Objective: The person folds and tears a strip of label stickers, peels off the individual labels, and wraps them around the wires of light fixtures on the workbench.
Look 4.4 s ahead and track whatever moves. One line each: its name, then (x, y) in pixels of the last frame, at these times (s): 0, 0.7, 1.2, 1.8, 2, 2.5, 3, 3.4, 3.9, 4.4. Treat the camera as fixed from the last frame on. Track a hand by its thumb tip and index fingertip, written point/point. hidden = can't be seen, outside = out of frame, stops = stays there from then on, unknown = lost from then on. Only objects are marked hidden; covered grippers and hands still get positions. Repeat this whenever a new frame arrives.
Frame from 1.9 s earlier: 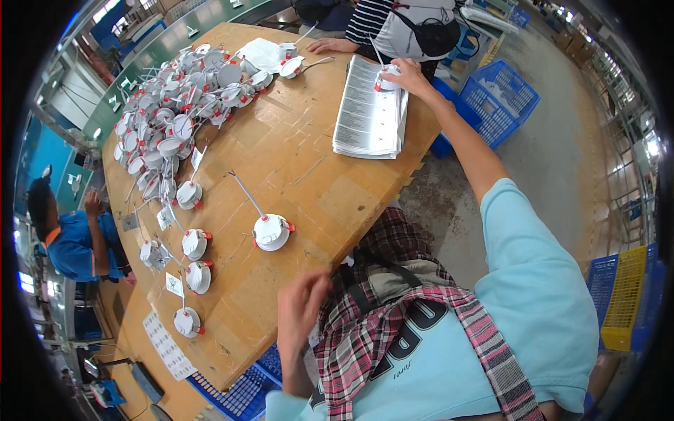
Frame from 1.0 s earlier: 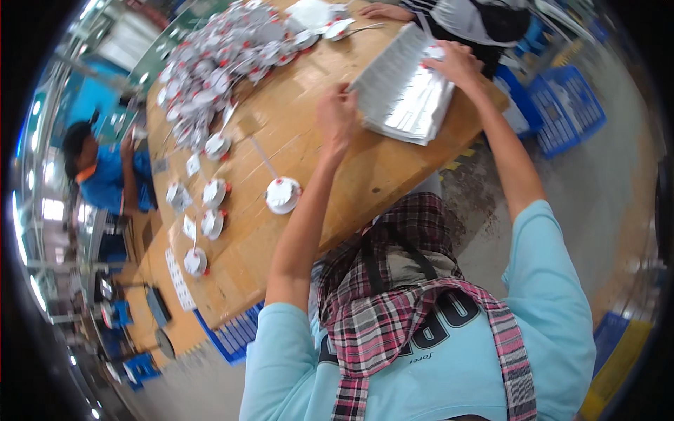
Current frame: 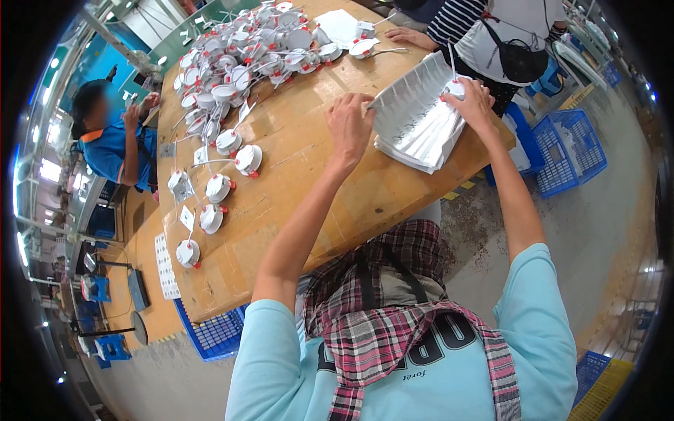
sheet of silver label stickers: (414, 105) (348, 121) (319, 212) (336, 209) (339, 213) (341, 220) (340, 227) (344, 225) (341, 225) (339, 219)
left hand: (375, 110)/(369, 98) (278, 115)/(282, 105) (259, 266)/(258, 265) (271, 263)/(272, 257) (265, 249)/(265, 247) (266, 248)/(261, 245) (263, 253)/(267, 246) (270, 255)/(275, 240) (267, 257)/(270, 231) (294, 257)/(322, 237)
right hand: (444, 98)/(460, 80) (382, 88)/(378, 59) (368, 199)/(359, 196) (396, 194)/(386, 192) (390, 186)/(390, 179) (384, 181)/(386, 158) (382, 182)/(388, 173) (386, 180)/(387, 168) stops

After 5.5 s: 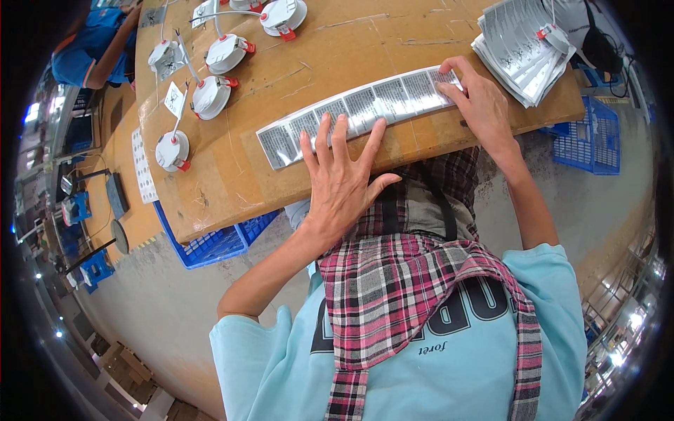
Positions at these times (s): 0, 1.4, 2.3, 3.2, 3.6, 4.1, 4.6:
sheet of silver label stickers: (358, 112) (359, 105) (361, 101) (359, 96) (357, 90) (355, 97) (276, 128)
left hand: (396, 178)/(383, 126) (386, 180)/(382, 119) (383, 178)/(378, 118) (237, 193)/(234, 181) (341, 118)/(345, 97) (341, 111)/(345, 99) (253, 128)/(251, 122)
right hand: (443, 84)/(451, 73) (414, 120)/(399, 101) (425, 160)/(424, 123) (407, 134)/(395, 110) (386, 115)/(379, 98) (389, 101)/(385, 95) (504, 101)/(500, 93)

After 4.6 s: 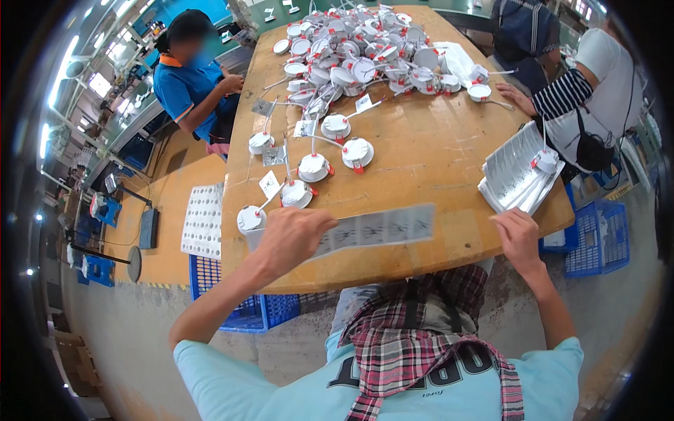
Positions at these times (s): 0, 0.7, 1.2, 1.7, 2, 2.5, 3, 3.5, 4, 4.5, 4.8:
white round downlight with red clips and wire: (357, 153) (357, 153) (357, 153) (357, 153) (357, 153) (357, 153) (356, 150) (348, 167) stops
sheet of silver label stickers: (345, 232) (441, 254) (415, 232) (406, 241) (406, 236) (435, 220) (430, 221) (425, 207) (436, 217) (436, 228) (438, 234)
left hand: (331, 227)/(330, 223) (321, 229)/(331, 226) (385, 212)/(392, 205) (376, 205)/(383, 207) (373, 208)/(379, 210) (365, 200)/(366, 192) (377, 166)/(376, 146) (370, 195)/(374, 177) (400, 181)/(377, 167) (398, 180)/(401, 183) (402, 181)/(404, 185)
right hand: (498, 225)/(495, 219) (467, 253)/(468, 249) (441, 237)/(444, 234) (425, 213)/(421, 215) (425, 210)/(423, 212) (447, 191)/(454, 176) (445, 194)/(460, 174) (437, 197)/(445, 169) (426, 220)/(436, 191) (434, 198)/(435, 180) (420, 179)/(418, 173)

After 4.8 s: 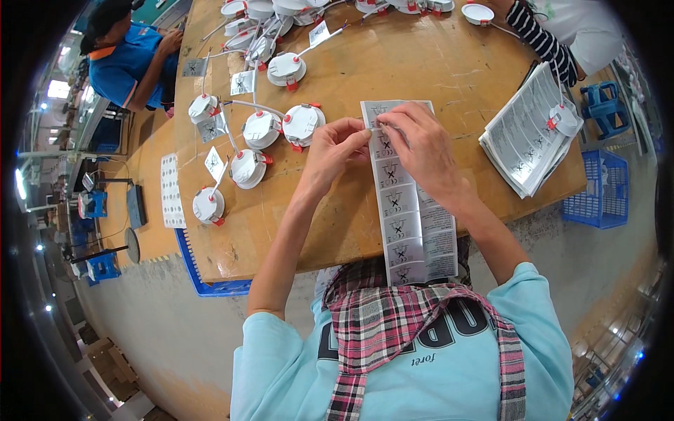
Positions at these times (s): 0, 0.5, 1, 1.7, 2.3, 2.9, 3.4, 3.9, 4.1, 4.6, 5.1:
sheet of silver label stickers: (414, 194) (420, 195) (432, 194) (430, 194) (428, 195) (430, 195) (429, 197) (427, 195) (429, 197) (427, 205) (427, 205)
single silver label sticker: (396, 112) (396, 115) (393, 111) (397, 114) (397, 115) (401, 117) (403, 117) (515, 90) (556, 104) (400, 150) (405, 142)
left hand: (367, 131)/(372, 133) (372, 132)/(378, 135) (378, 131)/(384, 138) (379, 135)/(382, 142) (378, 138)/(382, 145) (383, 141)/(385, 146) (376, 143)/(378, 148) (363, 160)/(355, 164) (376, 166)/(355, 147) (408, 157)/(395, 147) (369, 142)/(344, 120)
right hand: (390, 128)/(387, 120) (388, 137)/(384, 127) (394, 130)/(392, 124) (395, 134)/(391, 128) (393, 140)/(390, 133) (398, 139)/(394, 134) (403, 130)/(398, 128) (538, 103)/(526, 95) (555, 114)/(548, 107) (409, 170)/(415, 147) (418, 147)/(418, 143)

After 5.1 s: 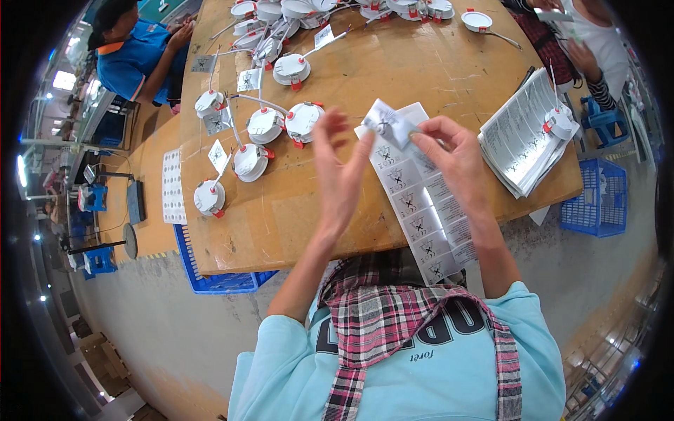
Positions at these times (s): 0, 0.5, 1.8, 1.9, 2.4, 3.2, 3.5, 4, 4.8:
white round downlight with red clips and wire: (304, 122) (315, 147) (323, 180) (325, 181) (323, 187) (317, 190) stops
single silver label sticker: (401, 132) (408, 143) (329, 127) (320, 119) (345, 118) (301, 184) (309, 161) (305, 141) (308, 140)
left hand: (369, 134)/(346, 114) (323, 167)/(332, 150) (341, 187)/(322, 160) (345, 189)/(322, 161) (345, 189)/(315, 168) (288, 193)/(301, 166) (300, 162)/(301, 159) (290, 140)/(295, 135) (293, 138)/(298, 133)
right hand: (413, 139)/(414, 137) (420, 141)/(417, 137) (323, 135)/(327, 126) (315, 134)/(325, 124) (332, 122)/(342, 120) (325, 182)/(298, 139) (325, 156)/(322, 136) (315, 133)/(316, 118) (316, 132)/(316, 122)

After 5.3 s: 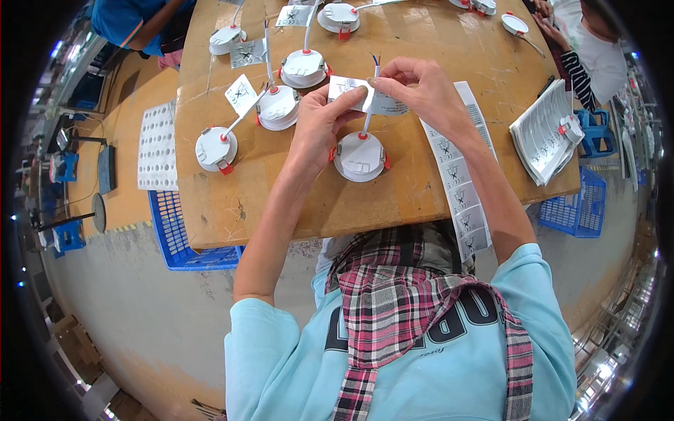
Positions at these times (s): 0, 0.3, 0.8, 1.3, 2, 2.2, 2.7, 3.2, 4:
single silver label sticker: (369, 97) (374, 98) (382, 103) (381, 103) (378, 104) (378, 105) (376, 109) (381, 106) (382, 95)
left hand: (357, 89)/(363, 85) (366, 90)/(369, 91) (383, 90)/(380, 98) (381, 93)/(382, 98) (380, 96)/(384, 99) (358, 77)/(367, 78) (396, 103)/(417, 94) (386, 107)/(390, 101) (369, 86)/(379, 88)
right hand: (377, 84)/(379, 83) (381, 86)/(387, 88) (391, 93)/(396, 97) (390, 107)/(398, 104) (392, 117)/(400, 102) (393, 122)/(397, 105) (394, 130)/(390, 112) (399, 123)/(407, 112) (403, 99)/(406, 99)

